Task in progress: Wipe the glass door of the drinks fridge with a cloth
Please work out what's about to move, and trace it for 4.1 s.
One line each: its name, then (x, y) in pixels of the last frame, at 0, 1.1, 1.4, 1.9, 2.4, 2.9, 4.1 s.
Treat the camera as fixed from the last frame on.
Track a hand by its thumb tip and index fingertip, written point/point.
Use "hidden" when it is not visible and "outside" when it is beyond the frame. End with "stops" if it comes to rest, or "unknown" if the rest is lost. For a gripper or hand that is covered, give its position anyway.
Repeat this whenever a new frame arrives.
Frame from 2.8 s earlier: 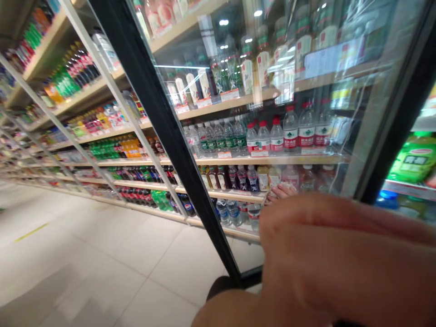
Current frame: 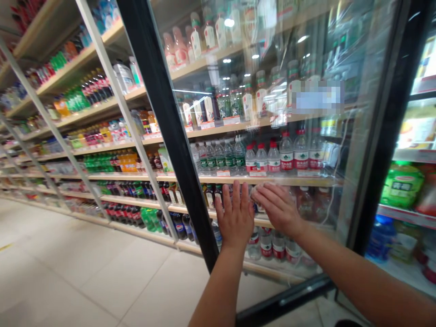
small crumpled beige cloth: (255, 194) (268, 158) (269, 158) (279, 161) (276, 202) (276, 203) (252, 157)
right hand: (266, 198)/(256, 188) (273, 176)/(268, 160) (274, 173)/(270, 157) (281, 175)/(278, 159) (282, 218)/(273, 208) (281, 217)/(274, 206) (262, 173)/(255, 157)

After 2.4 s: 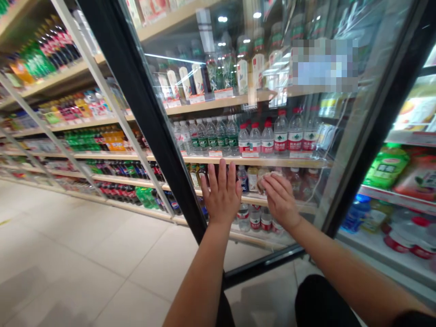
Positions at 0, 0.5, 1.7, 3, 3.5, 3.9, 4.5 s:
small crumpled beige cloth: (263, 183) (263, 183) (239, 134) (250, 135) (260, 140) (253, 141) (252, 174)
right hand: (268, 197)/(259, 188) (267, 196)/(260, 186) (249, 152)/(241, 134) (257, 153)/(250, 134) (266, 158)/(261, 141) (261, 158)/(255, 140) (259, 178)/(252, 164)

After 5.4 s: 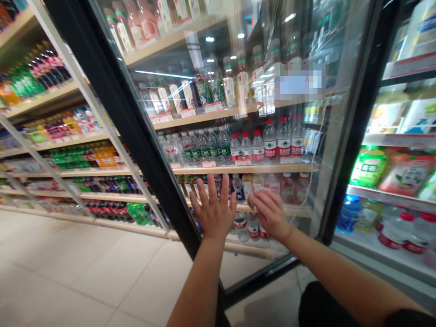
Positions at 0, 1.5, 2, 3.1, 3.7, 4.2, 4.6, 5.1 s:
small crumpled beige cloth: (253, 200) (249, 195) (248, 187) (249, 184) (243, 198) (247, 182) (245, 195) (251, 189)
right hand: (260, 207)/(251, 198) (256, 198)/(248, 188) (257, 194)/(248, 184) (255, 191)/(247, 179) (251, 199)/(241, 190) (255, 188)/(247, 177) (250, 197)/(245, 187) (257, 194)/(249, 184)

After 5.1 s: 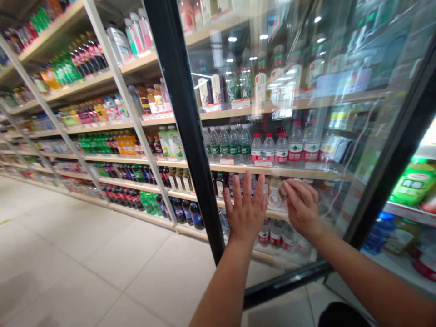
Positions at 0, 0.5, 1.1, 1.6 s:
small crumpled beige cloth: (284, 190) (294, 162) (290, 177) (281, 184)
right hand: (289, 196)/(286, 184) (296, 176)/(297, 159) (291, 187)/(293, 172) (286, 189)/(285, 175)

